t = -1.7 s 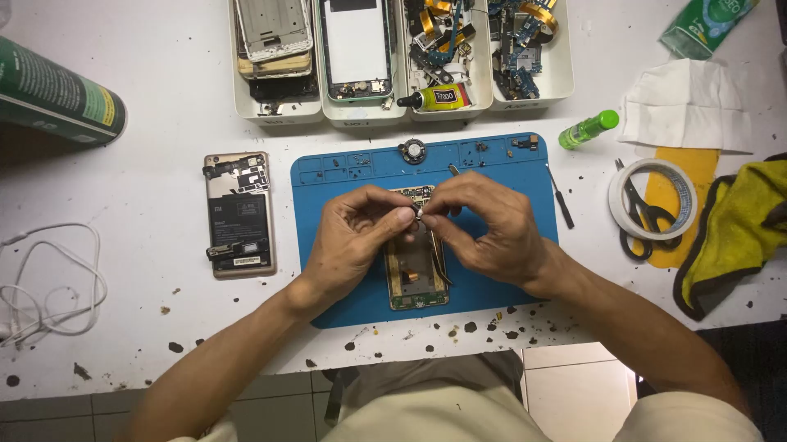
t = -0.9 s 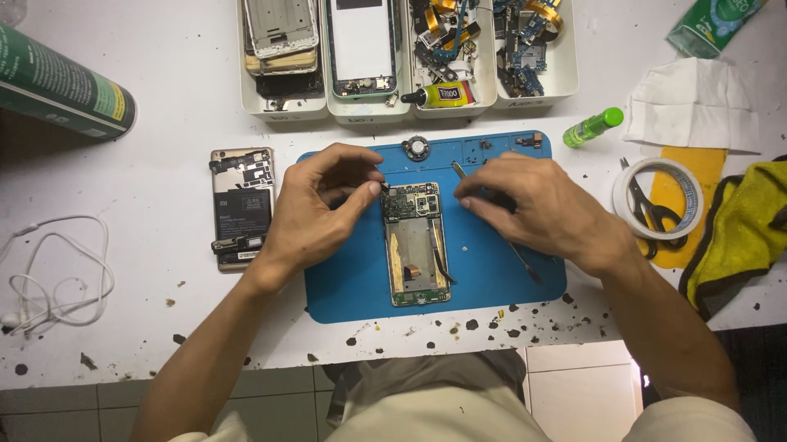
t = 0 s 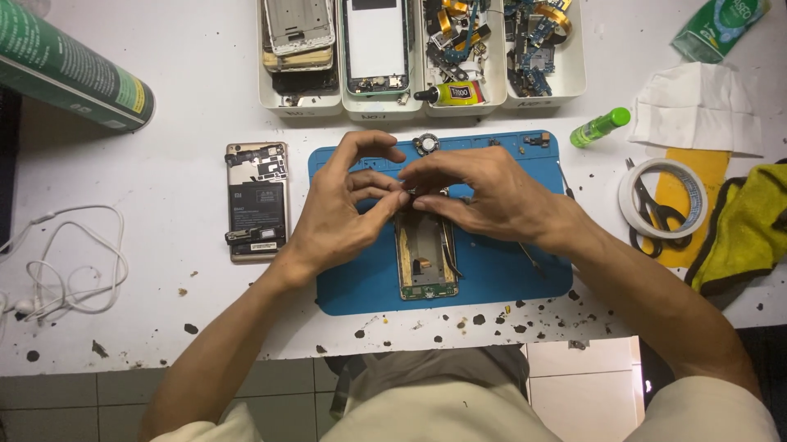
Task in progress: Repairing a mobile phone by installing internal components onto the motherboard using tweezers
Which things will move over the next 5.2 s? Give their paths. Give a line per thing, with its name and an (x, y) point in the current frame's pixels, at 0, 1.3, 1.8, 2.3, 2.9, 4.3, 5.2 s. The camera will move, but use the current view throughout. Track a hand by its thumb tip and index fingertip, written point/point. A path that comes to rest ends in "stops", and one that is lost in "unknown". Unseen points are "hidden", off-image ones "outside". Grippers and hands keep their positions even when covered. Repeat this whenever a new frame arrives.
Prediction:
small black camera module: (407, 192) (408, 176) (433, 144) (428, 145) (431, 144) (441, 184) (450, 170)
left hand: (397, 194)/(394, 140) (382, 183)/(389, 177) (377, 175)/(378, 175) (405, 213)/(400, 187) stops
right hand: (421, 198)/(401, 178) (414, 182)/(405, 170) (440, 144)/(435, 134) (436, 147)/(431, 134) (440, 144)/(430, 139) (449, 180)/(435, 181) (463, 168)/(448, 164)

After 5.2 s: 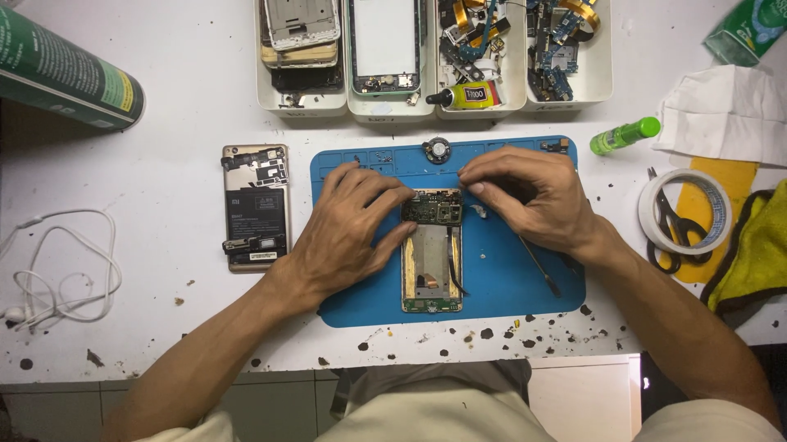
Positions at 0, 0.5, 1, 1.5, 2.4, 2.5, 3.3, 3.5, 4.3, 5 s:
small black camera module: (464, 183) (463, 189) (477, 171) (515, 129) (418, 199) (416, 199) (413, 199) (413, 201) (422, 190) (428, 178)
left hand: (410, 222)/(413, 193) (411, 222)/(412, 193) (409, 222)/(411, 191) (362, 169)/(368, 148) (400, 217)/(400, 194) stops
right hand: (477, 181)/(461, 177) (469, 190)/(461, 172) (479, 182)/(480, 147) (511, 138)/(530, 95) (425, 210)/(414, 173) (423, 208)/(412, 172) (420, 207)/(409, 170) (420, 207)/(407, 170) (423, 182)/(416, 182) (431, 169)/(419, 167)

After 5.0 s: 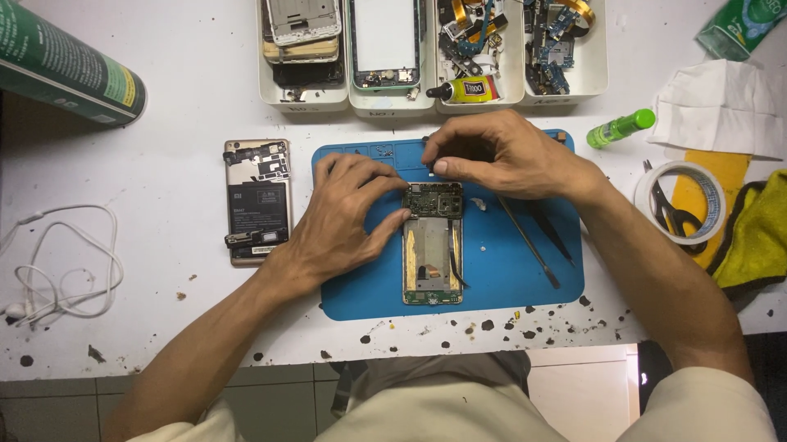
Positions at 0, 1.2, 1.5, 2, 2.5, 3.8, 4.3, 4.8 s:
small black camera module: (430, 168) (422, 182) (423, 175) (424, 176) (432, 158) (569, 60) (520, 98) (470, 155)
right hand: (433, 160)/(421, 158) (422, 175)/(413, 171) (427, 168)/(419, 166) (426, 168)/(421, 165) (438, 149)/(430, 147) (566, 72)/(574, 40) (522, 114)/(520, 80) (479, 160)/(468, 143)

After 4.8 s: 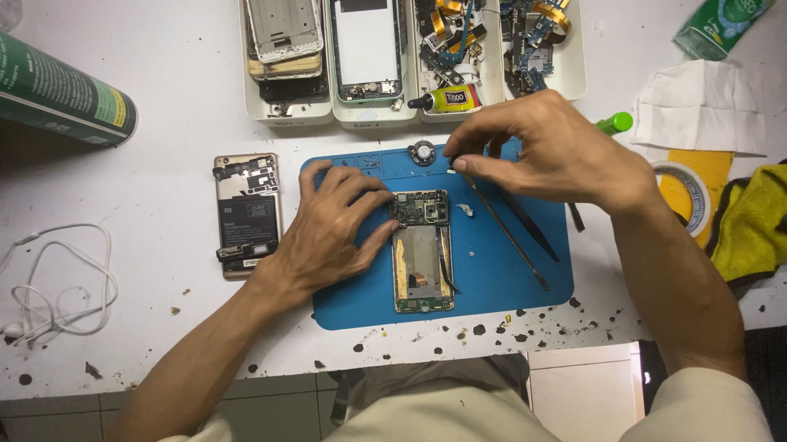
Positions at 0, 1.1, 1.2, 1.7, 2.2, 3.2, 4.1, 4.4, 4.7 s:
small black camera module: (451, 165) (449, 140) (429, 161) (445, 135) (409, 181) (403, 194) (416, 156) stops
left hand: (396, 222)/(390, 199) (396, 222)/(390, 199) (396, 222)/(390, 200) (393, 220)/(392, 200) (313, 147)/(311, 144) (392, 217)/(392, 197) (393, 216)/(392, 199) stops
right hand: (460, 168)/(449, 152) (459, 144)/(449, 126) (441, 164)/(429, 148) (458, 135)/(446, 121) (418, 182)/(408, 172) (407, 190)/(399, 189) (424, 155)/(409, 146) (423, 158)/(409, 142) (423, 160)/(412, 140)

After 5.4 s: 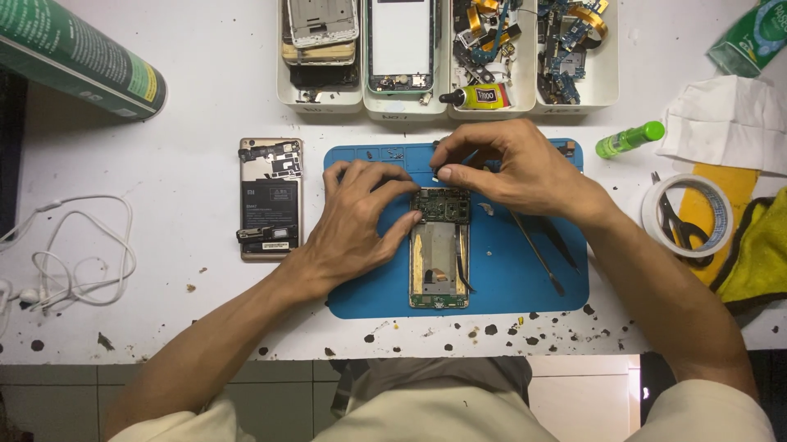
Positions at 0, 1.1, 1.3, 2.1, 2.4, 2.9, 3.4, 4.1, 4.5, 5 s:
small black camera module: (435, 173) (455, 157) (457, 160) (433, 192) (432, 192) hidden hidden hidden hidden hidden
right hand: (439, 171)/(430, 164) (464, 156)/(452, 148) (464, 154)/(447, 158) (435, 196)/(436, 195) (435, 197)/(438, 194) (443, 211)/(449, 188) (450, 223)/(453, 188) (448, 215)/(448, 192) (432, 208)/(434, 196) (432, 205)/(438, 201)

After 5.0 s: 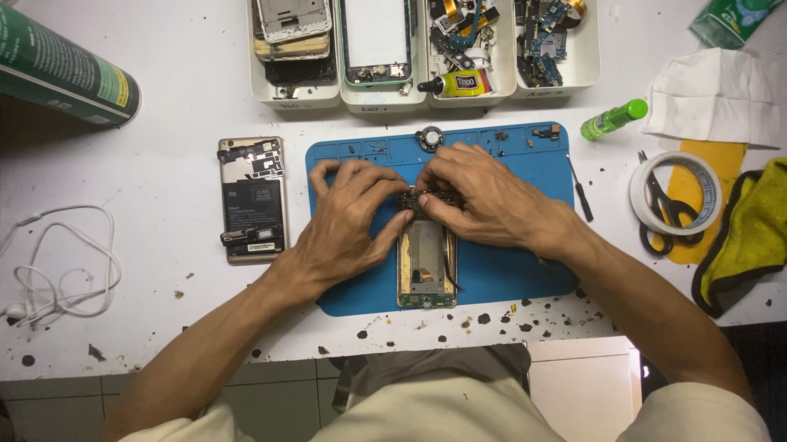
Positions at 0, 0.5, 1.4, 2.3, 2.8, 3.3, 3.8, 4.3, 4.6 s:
small black camera module: hidden (467, 153) (445, 172) (409, 193) (409, 194) (405, 193) stops
left hand: (406, 209)/(407, 191) (407, 209)/(406, 185) (395, 196)/(403, 185) (401, 206)/(398, 193) stops
right hand: (416, 197)/(424, 192) (470, 159)/(452, 139) (454, 180)/(439, 164) (411, 189)/(405, 186) (412, 191)/(404, 186) (410, 192)/(403, 187) (409, 194)/(405, 185) (411, 192)/(404, 183) (410, 183)/(400, 174)

